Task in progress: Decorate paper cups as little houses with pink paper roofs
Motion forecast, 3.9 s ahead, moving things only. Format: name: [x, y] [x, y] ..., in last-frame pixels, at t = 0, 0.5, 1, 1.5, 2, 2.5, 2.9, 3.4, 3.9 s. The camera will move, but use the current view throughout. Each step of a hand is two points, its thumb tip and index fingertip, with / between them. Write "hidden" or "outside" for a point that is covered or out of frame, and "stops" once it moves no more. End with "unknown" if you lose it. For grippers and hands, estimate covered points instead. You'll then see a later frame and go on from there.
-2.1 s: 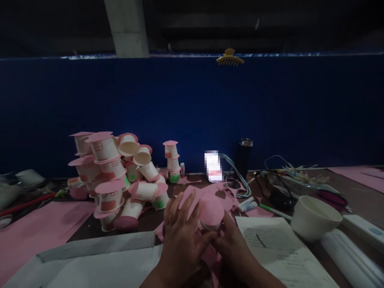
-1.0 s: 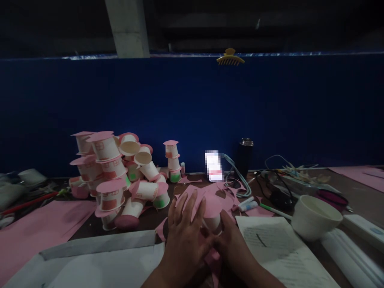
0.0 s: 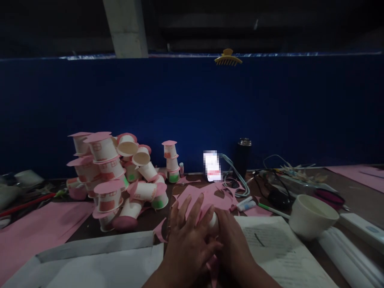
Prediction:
paper cup with pink roof: [212, 220] [211, 220] [206, 216] [190, 204] [129, 210] [76, 215] [78, 217] [79, 220] [79, 220]
left hand: [215, 240]/[214, 209] [214, 238]/[212, 207] [213, 233]/[182, 196] [196, 213]/[182, 198] unknown
right hand: [212, 231]/[209, 214] [214, 232]/[208, 213] [210, 228]/[208, 212] [201, 231]/[211, 205] [201, 229]/[210, 204] [202, 230]/[206, 209] [203, 227]/[207, 207] [229, 206]/[228, 194] [225, 209]/[224, 196]

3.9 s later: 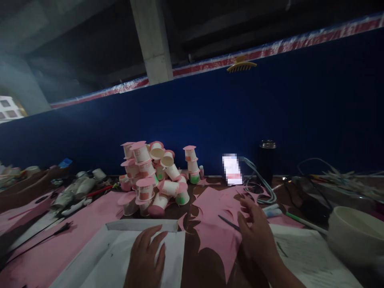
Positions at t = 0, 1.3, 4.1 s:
left hand: [161, 245]/[167, 233] [226, 216]/[233, 212] [217, 210]/[219, 200]
right hand: [240, 211]/[240, 198] [247, 207]/[243, 196] [246, 194]/[247, 191]

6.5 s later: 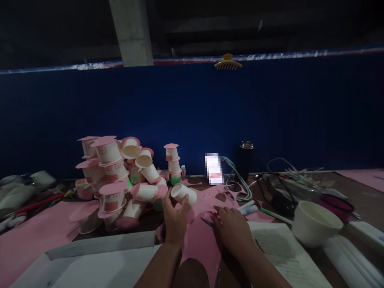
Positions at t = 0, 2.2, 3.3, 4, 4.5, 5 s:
plain white paper cup: [184, 195] [192, 206] [189, 204] [183, 199] [187, 201] [205, 204]
black-handled scissors: [211, 225] hidden hidden [234, 248] stops
left hand: [185, 194]/[173, 187] [193, 200]/[188, 200] [192, 200]/[186, 198] [185, 196]/[179, 194] [189, 198]/[182, 195] [205, 212]/[203, 193]

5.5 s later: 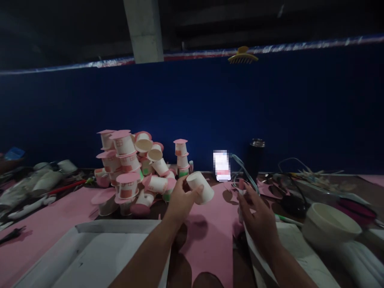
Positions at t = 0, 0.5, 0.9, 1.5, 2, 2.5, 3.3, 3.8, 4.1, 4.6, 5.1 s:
plain white paper cup: [200, 188] [200, 229] [197, 239] [180, 225] [186, 231] [186, 231] [184, 230] [183, 230] [179, 228] [179, 226] [186, 223]
pink paper sheet with cutouts: [211, 234] [211, 234] [211, 234] [211, 234] [211, 234] [211, 234] [211, 234] [211, 234] [206, 241] [208, 225] [213, 229]
white pen with pink cap: [241, 198] [235, 207] [231, 212] [207, 253] [205, 250] [212, 237] [238, 258] [231, 222] [219, 220] [215, 216] [227, 205]
left hand: [202, 186]/[193, 177] [198, 238]/[196, 214] [194, 245]/[187, 221] [181, 228]/[170, 209] [187, 238]/[180, 216] [189, 236]/[181, 216] [186, 236]/[176, 215] [185, 234]/[174, 214] [181, 231]/[170, 213] [180, 232]/[167, 213] [185, 226]/[175, 205]
right hand: [241, 198]/[243, 183] [234, 203]/[232, 188] [229, 205]/[224, 191] [215, 277]/[205, 275] [211, 265]/[207, 266] [217, 251]/[215, 253] outside [229, 238]/[220, 227] [222, 222]/[208, 208] [215, 226]/[208, 204] [228, 208]/[228, 190]

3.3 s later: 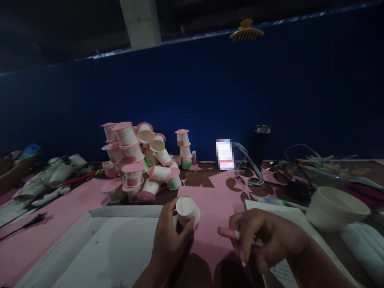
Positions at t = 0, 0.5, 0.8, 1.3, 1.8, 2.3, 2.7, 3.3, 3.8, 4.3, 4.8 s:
plain white paper cup: [187, 212] [186, 212] [182, 210] [182, 208] [188, 205] [210, 211] [212, 217] [212, 220] [211, 220] [207, 221] [207, 221]
pink paper sheet with cutouts: [210, 222] [210, 222] [209, 222] [211, 209] [217, 211] [232, 208] [213, 199] stops
white pen with pink cap: [239, 236] [233, 205] [222, 205] [218, 202] [230, 191] [234, 188] [232, 191] [231, 192] [231, 192] [216, 217] [223, 204]
left hand: [190, 218]/[180, 200] [189, 217]/[178, 199] [185, 214]/[174, 198] [184, 214]/[171, 198] [189, 209]/[178, 191] [208, 216]/[204, 197] [211, 224]/[207, 201] [210, 230]/[208, 204] [209, 222]/[200, 194] [200, 208]/[201, 199] [197, 203]/[197, 207]
right hand: [271, 285]/[243, 265] [231, 219]/[223, 210] [225, 207]/[211, 194] [218, 210]/[211, 190] [231, 193]/[231, 177] [235, 194]/[233, 176] [233, 195]/[230, 180] [232, 195]/[228, 180] [229, 193]/[226, 182] [212, 210]/[209, 224] [229, 217]/[210, 198]

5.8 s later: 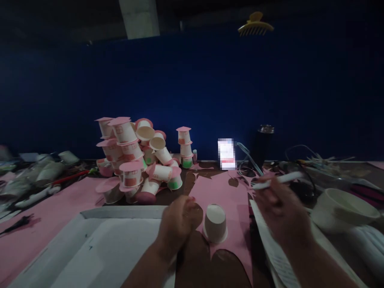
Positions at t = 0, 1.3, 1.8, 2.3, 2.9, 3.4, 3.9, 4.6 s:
white pen with pink cap: [277, 181] [242, 210] [241, 234] [240, 232] [240, 230] [243, 222] [243, 216] [241, 209]
left hand: [194, 200]/[196, 204] [218, 227]/[218, 204] stops
right hand: [258, 184]/[252, 187] [233, 223]/[236, 229] [237, 249]/[227, 246] [239, 243]/[237, 238] [238, 239]/[241, 235] [242, 233]/[240, 230] [238, 227]/[238, 224] [232, 214]/[236, 215]

